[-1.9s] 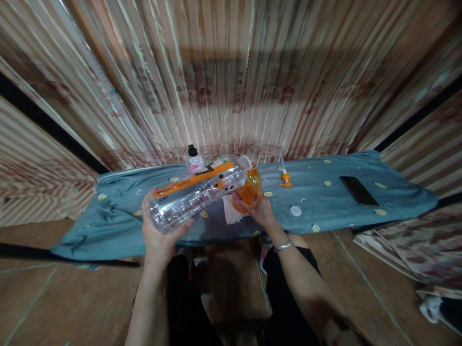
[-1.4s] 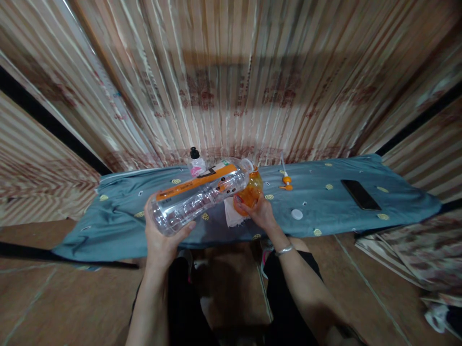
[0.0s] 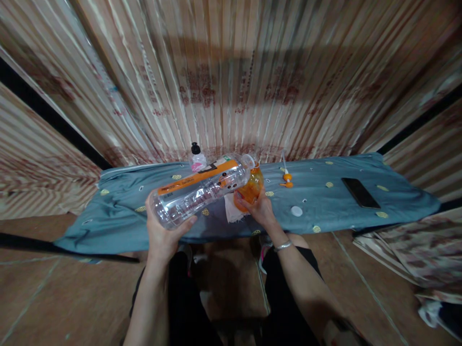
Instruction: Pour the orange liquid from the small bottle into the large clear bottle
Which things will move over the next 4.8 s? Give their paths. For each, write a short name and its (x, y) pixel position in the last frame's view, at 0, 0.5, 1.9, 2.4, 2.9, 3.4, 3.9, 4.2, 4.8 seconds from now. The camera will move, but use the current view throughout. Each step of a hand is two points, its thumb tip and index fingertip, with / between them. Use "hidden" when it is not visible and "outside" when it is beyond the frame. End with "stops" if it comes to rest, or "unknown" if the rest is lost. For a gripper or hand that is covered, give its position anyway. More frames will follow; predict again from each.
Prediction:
right hand: (239, 200)/(257, 181) (237, 200)/(256, 182) (238, 200)/(254, 184) (238, 200)/(254, 185) (238, 199)/(251, 188) stops

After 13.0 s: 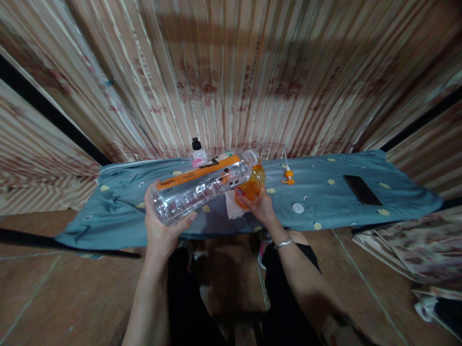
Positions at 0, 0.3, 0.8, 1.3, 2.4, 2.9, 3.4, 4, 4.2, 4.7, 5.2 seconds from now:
right hand: (238, 196)/(252, 185) (238, 196)/(252, 185) (238, 196)/(251, 185) (238, 196)/(251, 186) (238, 197)/(252, 185) (239, 194)/(266, 173) (238, 179)/(255, 158) (239, 179)/(253, 163) stops

